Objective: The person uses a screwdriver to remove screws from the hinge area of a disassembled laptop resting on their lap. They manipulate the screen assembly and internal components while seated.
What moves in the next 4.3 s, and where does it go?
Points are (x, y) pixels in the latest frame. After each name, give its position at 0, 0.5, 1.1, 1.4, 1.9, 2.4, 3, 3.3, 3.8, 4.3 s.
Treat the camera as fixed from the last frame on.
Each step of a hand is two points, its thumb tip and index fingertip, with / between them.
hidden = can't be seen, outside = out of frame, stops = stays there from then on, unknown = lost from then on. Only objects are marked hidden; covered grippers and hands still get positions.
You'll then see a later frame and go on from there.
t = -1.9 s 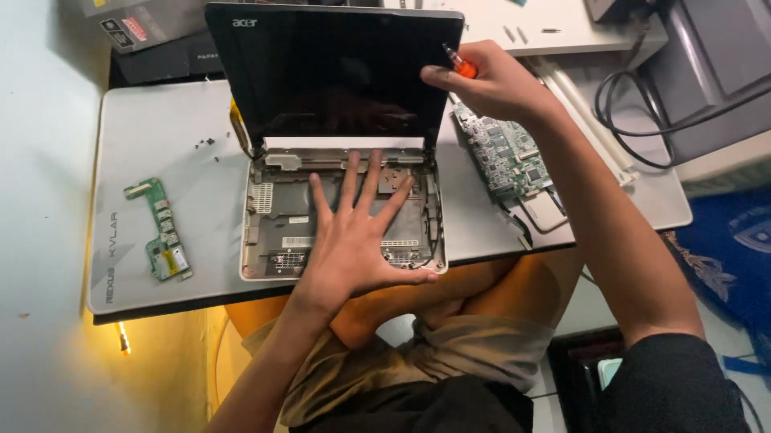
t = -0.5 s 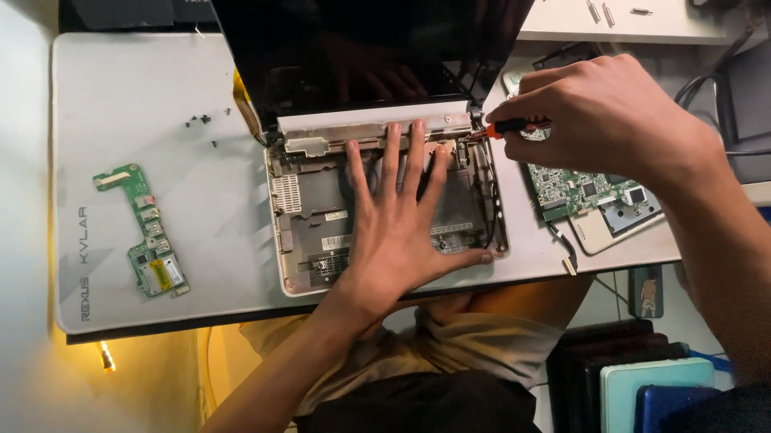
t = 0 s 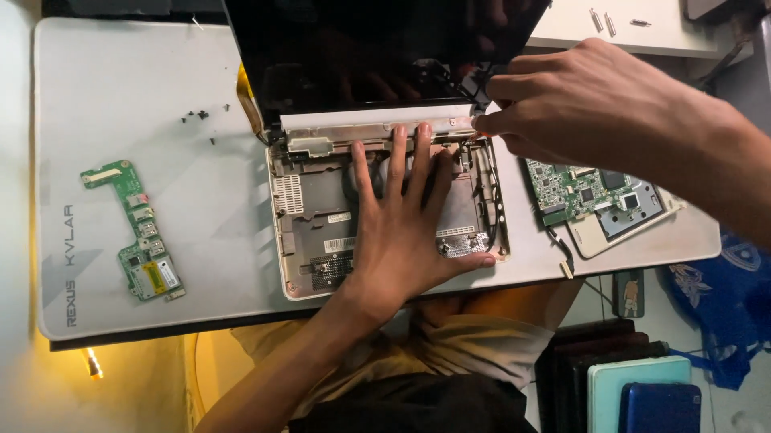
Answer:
orange-handled screwdriver: (484, 132) hidden hidden hidden (479, 132) (491, 126) (664, 89) (483, 132) (454, 159) (465, 148)
left hand: (496, 261)/(453, 140) (493, 258)/(445, 140) (493, 253)/(446, 141) (493, 257)/(446, 143) (491, 257)/(444, 140) (492, 258)/(454, 144) (486, 236)/(466, 149) (488, 242)/(479, 199) (406, 280)/(383, 209) (306, 272)/(291, 238)
right hand: (516, 137)/(481, 120) (512, 126)/(483, 126) (500, 130)/(502, 125) (502, 133)/(504, 133) (479, 134)/(503, 133) (490, 137)/(500, 127) (621, 90)/(636, 92) (459, 122)/(486, 122) (433, 167)/(446, 138) (435, 158)/(447, 145)

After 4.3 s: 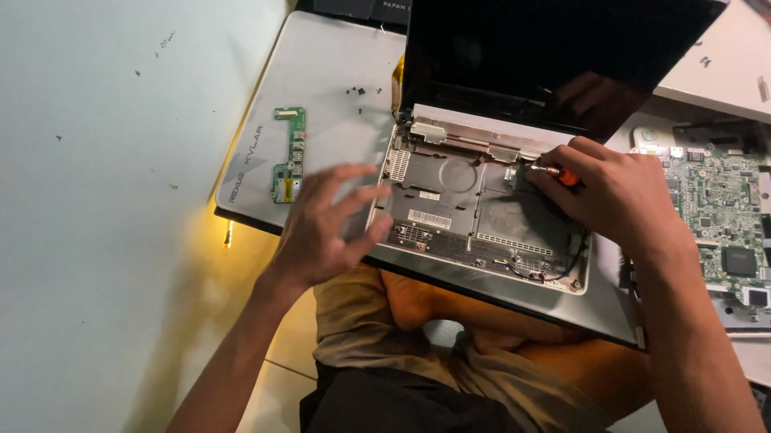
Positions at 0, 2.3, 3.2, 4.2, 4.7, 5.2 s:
disassembled Acer laptop: (500, 135) (500, 117) (489, 176) (503, 107) (507, 128) (513, 119)
orange-handled screwdriver: (565, 176) hidden (561, 289) hidden hidden hidden
left hand: (388, 221)/(388, 191) (526, 259)/(524, 199) (491, 301)/(499, 253) (498, 296)/(506, 234) (466, 274)/(484, 258) (507, 261)/(516, 253)

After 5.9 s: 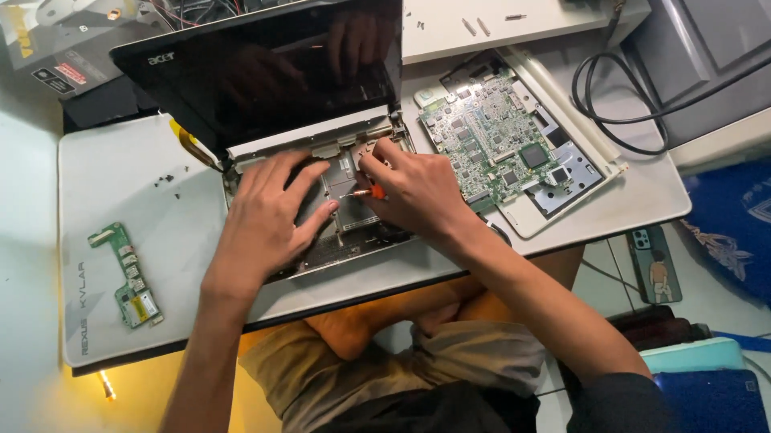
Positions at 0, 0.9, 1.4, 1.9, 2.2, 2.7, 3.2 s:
disassembled Acer laptop: (313, 135) (316, 118) stops
orange-handled screwdriver: (375, 191) (324, 103) (339, 126) (328, 130) (431, 114) (488, 135) (549, 157)
left hand: (333, 202)/(328, 169) (273, 105)/(289, 106) (307, 117)/(306, 104) (301, 119)/(299, 112) (290, 109)/(302, 135) (308, 126)/(314, 144) (320, 137)/(323, 161)
right hand: (364, 192)/(369, 176) (312, 109)/(309, 101) (340, 121)/(328, 126) (322, 142)/(315, 128) (421, 117)/(426, 124) (446, 181)/(510, 92) (492, 183)/(527, 103)

